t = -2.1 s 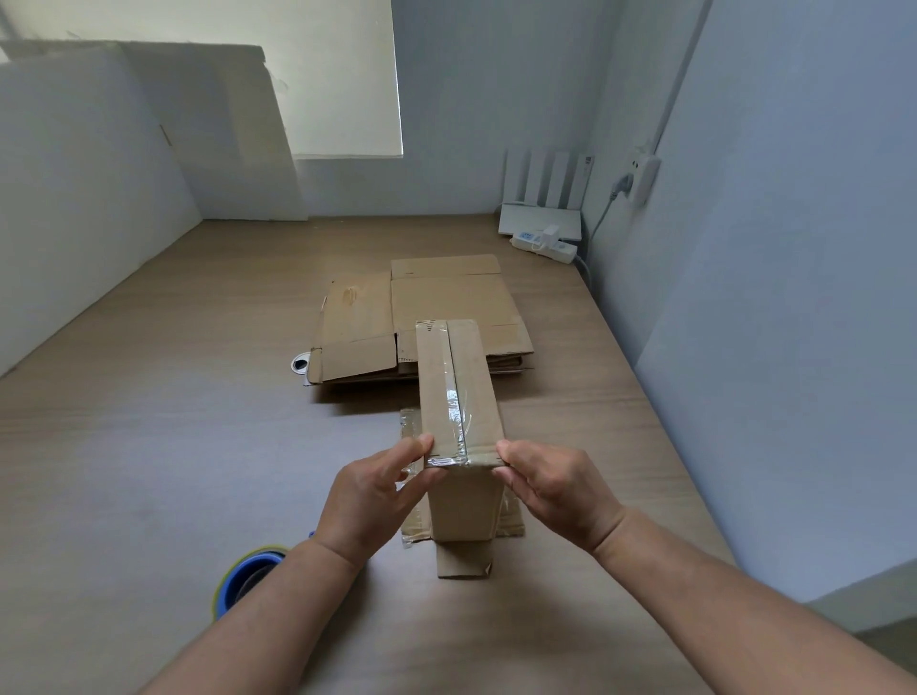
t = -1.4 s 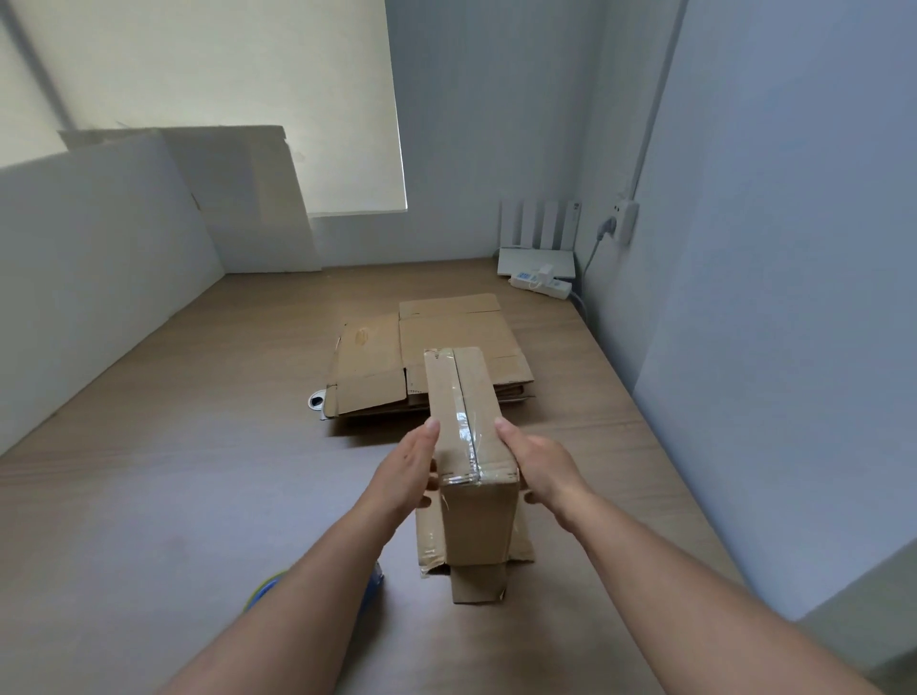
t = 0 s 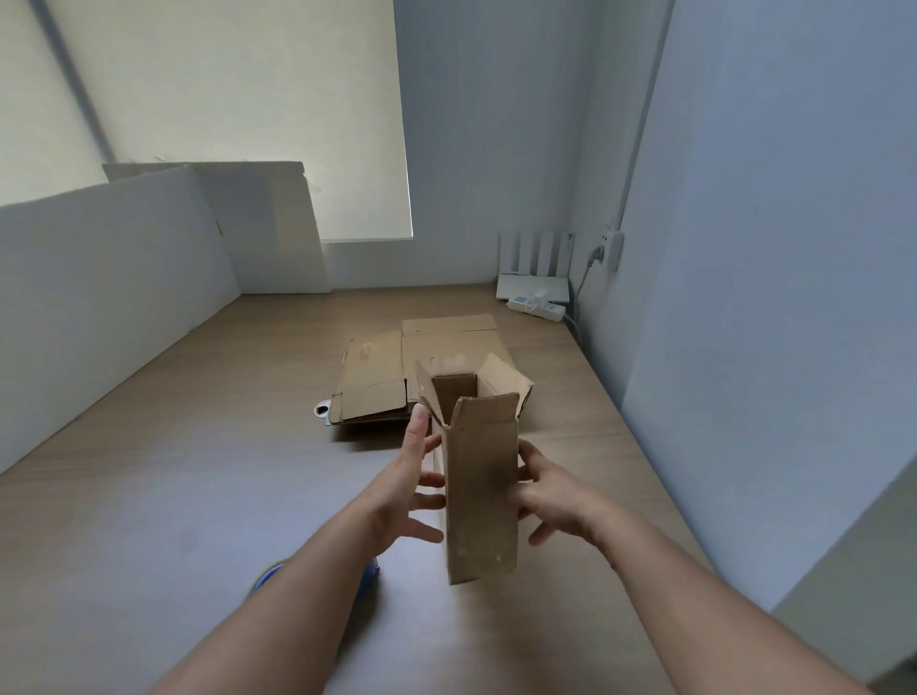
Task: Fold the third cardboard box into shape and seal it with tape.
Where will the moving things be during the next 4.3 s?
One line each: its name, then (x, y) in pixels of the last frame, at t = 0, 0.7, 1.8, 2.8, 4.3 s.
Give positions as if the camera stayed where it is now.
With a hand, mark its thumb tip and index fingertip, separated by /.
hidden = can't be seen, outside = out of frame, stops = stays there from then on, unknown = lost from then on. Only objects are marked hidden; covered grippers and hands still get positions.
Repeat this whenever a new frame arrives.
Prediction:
narrow cardboard box: (477, 473) (470, 451) outside hidden hidden
left hand: (419, 405)/(447, 440) (425, 457)/(430, 451) outside unknown
right hand: (503, 492)/(500, 440) (516, 443)/(509, 435) outside unknown

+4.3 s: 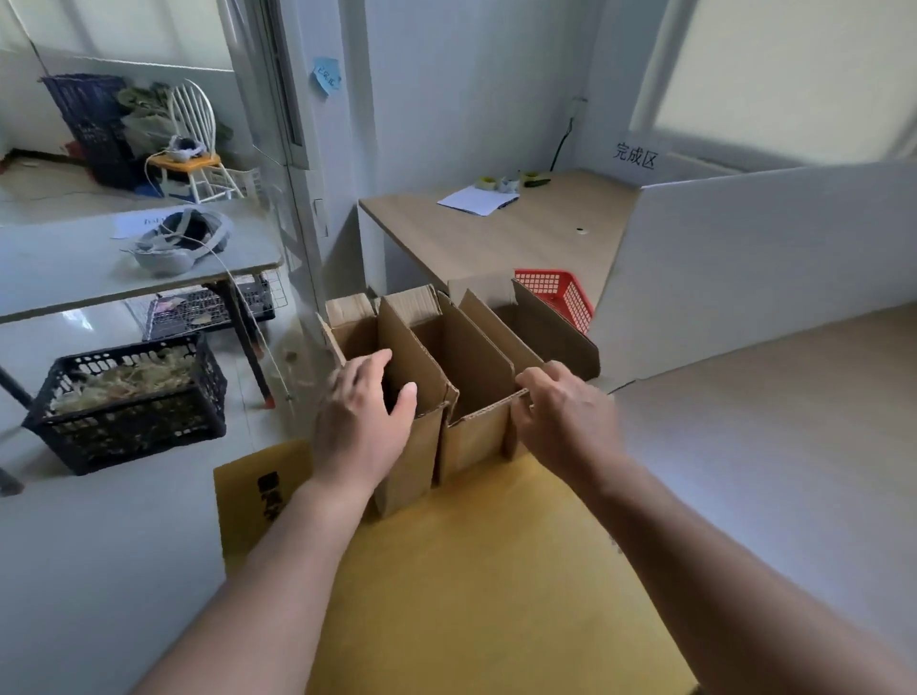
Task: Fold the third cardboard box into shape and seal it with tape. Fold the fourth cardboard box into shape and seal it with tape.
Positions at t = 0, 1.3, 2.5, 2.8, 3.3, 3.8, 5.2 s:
left hand: (408, 380)/(386, 350) outside outside outside outside unknown
right hand: (517, 385)/(519, 386) outside outside outside unknown

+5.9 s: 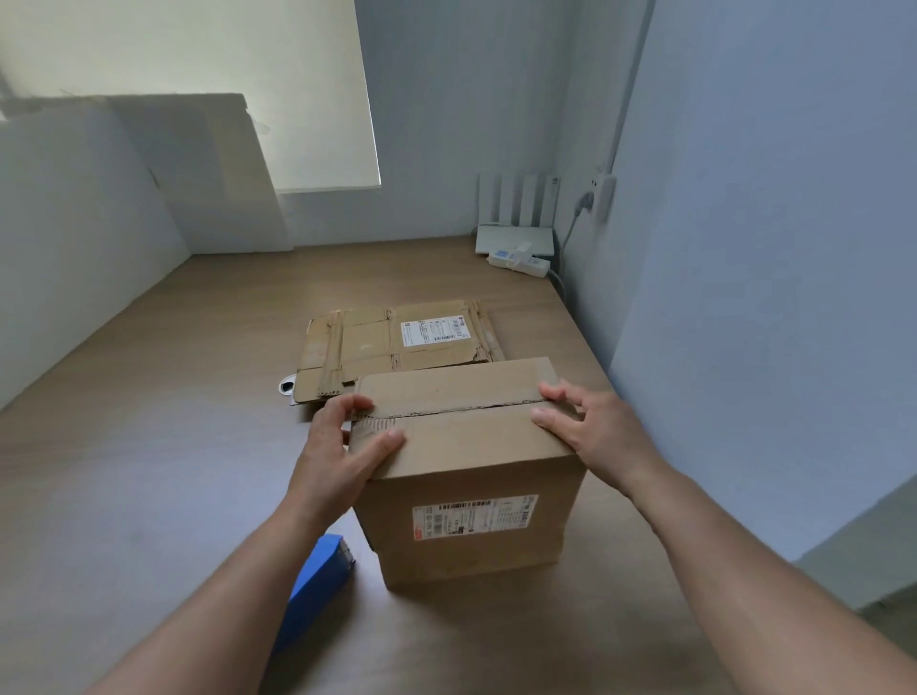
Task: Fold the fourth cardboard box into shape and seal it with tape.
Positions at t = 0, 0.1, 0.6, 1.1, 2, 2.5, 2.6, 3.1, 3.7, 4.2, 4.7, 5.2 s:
wide cardboard box with white label: (467, 470) (468, 477) (481, 453) (479, 464) (461, 476) (457, 478) (459, 482) (479, 564) (459, 526) (459, 527) (462, 542) (456, 536)
blue tape dispenser: (312, 585) (312, 585) (312, 585) (312, 585) (275, 596) (293, 594) (277, 625) (277, 625) (283, 584) (241, 490) (468, 499) (470, 491)
left hand: (405, 430)/(373, 403) (406, 434)/(375, 413) (413, 426)/(388, 403) (408, 420)/(387, 394) (332, 606)/(277, 593) (320, 559)/(287, 564) (299, 491)/(290, 482) (371, 502)/(369, 511) (328, 561)/(284, 595) (276, 482)/(232, 502) (439, 523)/(425, 480) (445, 523)/(428, 476)
right hand: (533, 412)/(538, 380) (542, 428)/(543, 388) (553, 405)/(554, 364) (546, 411)/(550, 374) (535, 418)/(537, 388) (528, 422)/(533, 385) (530, 430)/(535, 391) (541, 503)/(549, 460) (524, 460)/(530, 430) (525, 460)/(531, 431) (521, 462)/(526, 431) (505, 474)/(498, 465)

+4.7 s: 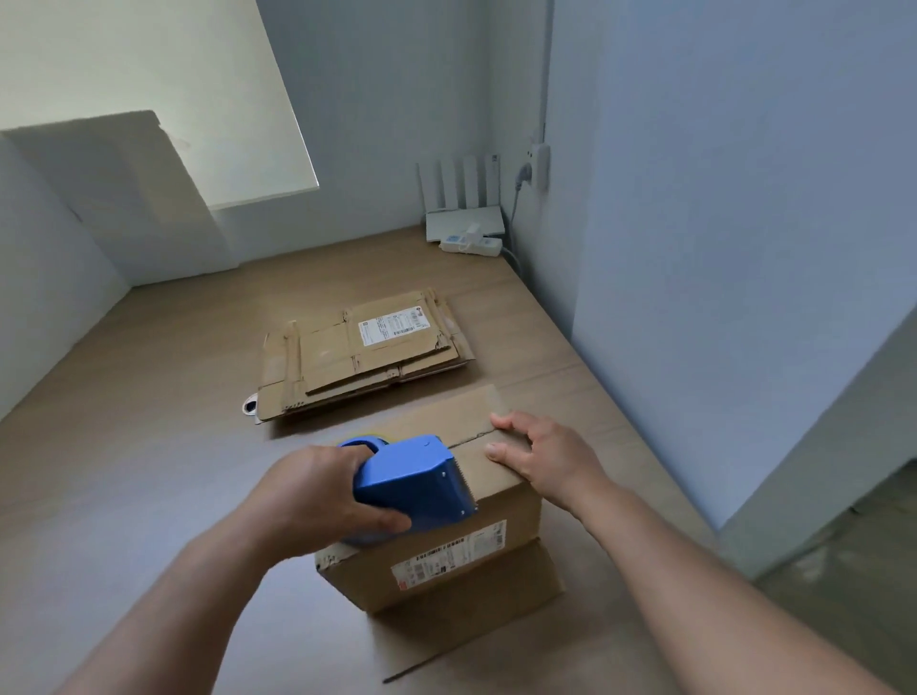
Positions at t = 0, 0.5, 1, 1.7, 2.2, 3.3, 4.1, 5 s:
wide cardboard box with white label: (441, 530) (431, 525) (431, 525) (431, 525) (431, 525) (424, 511) (416, 513) (417, 514)
blue tape dispenser: (401, 486) (407, 481) (409, 450) (393, 441) (397, 444) (152, 547) (231, 568) (216, 590)
left hand: (409, 516)/(390, 476) (415, 514)/(394, 471) (435, 475)/(405, 454) (438, 437)/(384, 444) (449, 438)/(397, 446) (228, 536)/(188, 547) (268, 571)/(232, 561) (283, 407)/(289, 432)
right hand: (485, 441)/(489, 410) (469, 455)/(460, 448) (483, 425)/(485, 433) (530, 421)/(527, 431) (533, 414)/(534, 449) (503, 408)/(505, 439) (501, 412)/(517, 454) (502, 412)/(514, 454)

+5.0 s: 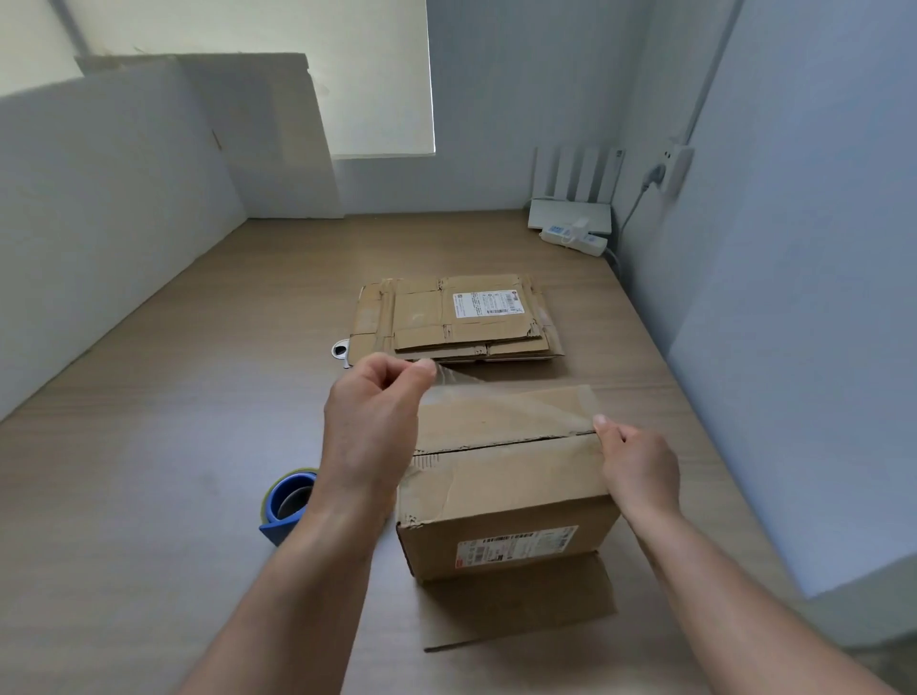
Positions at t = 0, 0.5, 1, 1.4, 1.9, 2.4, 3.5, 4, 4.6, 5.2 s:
wide cardboard box with white label: (504, 493) (497, 497) (497, 498) (497, 500) (493, 496) (493, 496) (498, 502) (523, 485) (497, 461) (487, 454)
blue tape dispenser: (298, 504) (298, 504) (298, 504) (298, 504) (298, 504) (298, 504) (298, 504) (298, 504) (313, 555) (359, 500)
left hand: (423, 358)/(427, 383) (369, 455)/(374, 476) (389, 444)/(402, 433) (497, 419)/(385, 404) (414, 430)/(386, 432) (384, 440)/(390, 455) (453, 575)/(400, 441) (549, 548)/(487, 495) (370, 576)/(321, 498) (367, 526)/(360, 497)
right hand: (606, 415)/(615, 460) (597, 415)/(609, 460) (594, 415)/(597, 452) (513, 420)/(597, 418) (583, 414)/(593, 439) (585, 409)/(590, 439) (545, 382)/(556, 390) (536, 436)/(533, 403) (513, 509)/(505, 434) (498, 514)/(496, 423)

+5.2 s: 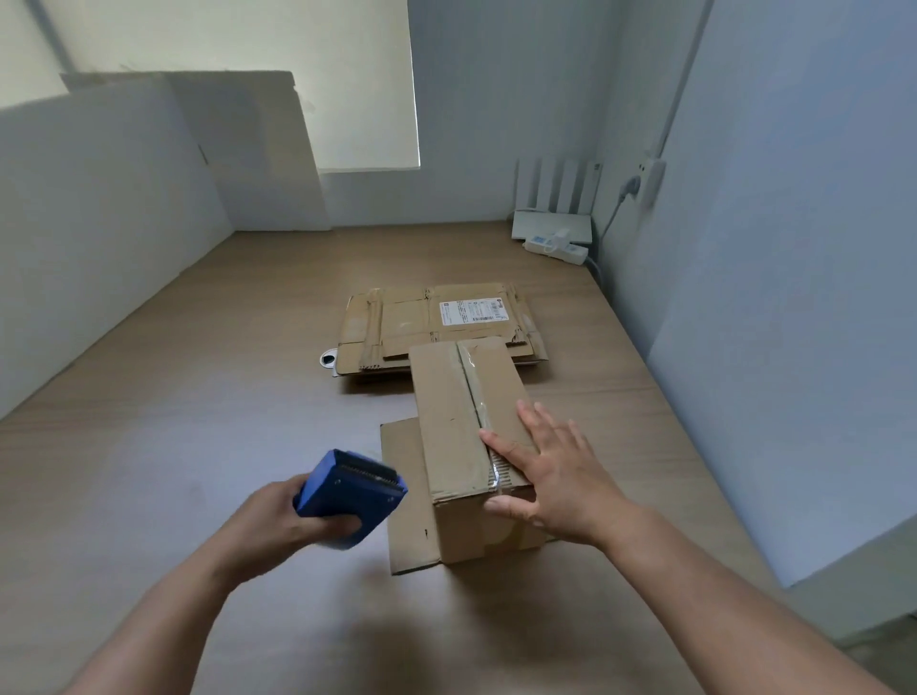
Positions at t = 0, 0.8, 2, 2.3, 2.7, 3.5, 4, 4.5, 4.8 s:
blue tape dispenser: (348, 497) (415, 506) (354, 505) (362, 508) (334, 517) (244, 513) (310, 548) (312, 559) (312, 559)
left hand: (356, 526)/(350, 499) (415, 539)/(412, 494) (393, 504)/(357, 509) (399, 502)/(365, 507) (371, 511)/(343, 519) (320, 518)/(297, 505) (335, 544)/(299, 522) (471, 451)/(420, 472) (426, 455)/(438, 490)
right hand: (484, 510)/(482, 423) (490, 435)/(490, 443) (562, 472)/(563, 485) (575, 461)/(576, 491) (553, 463)/(553, 479) (555, 460)/(553, 478) (542, 450)/(543, 466) (497, 444)/(548, 457) (545, 438)/(561, 470)

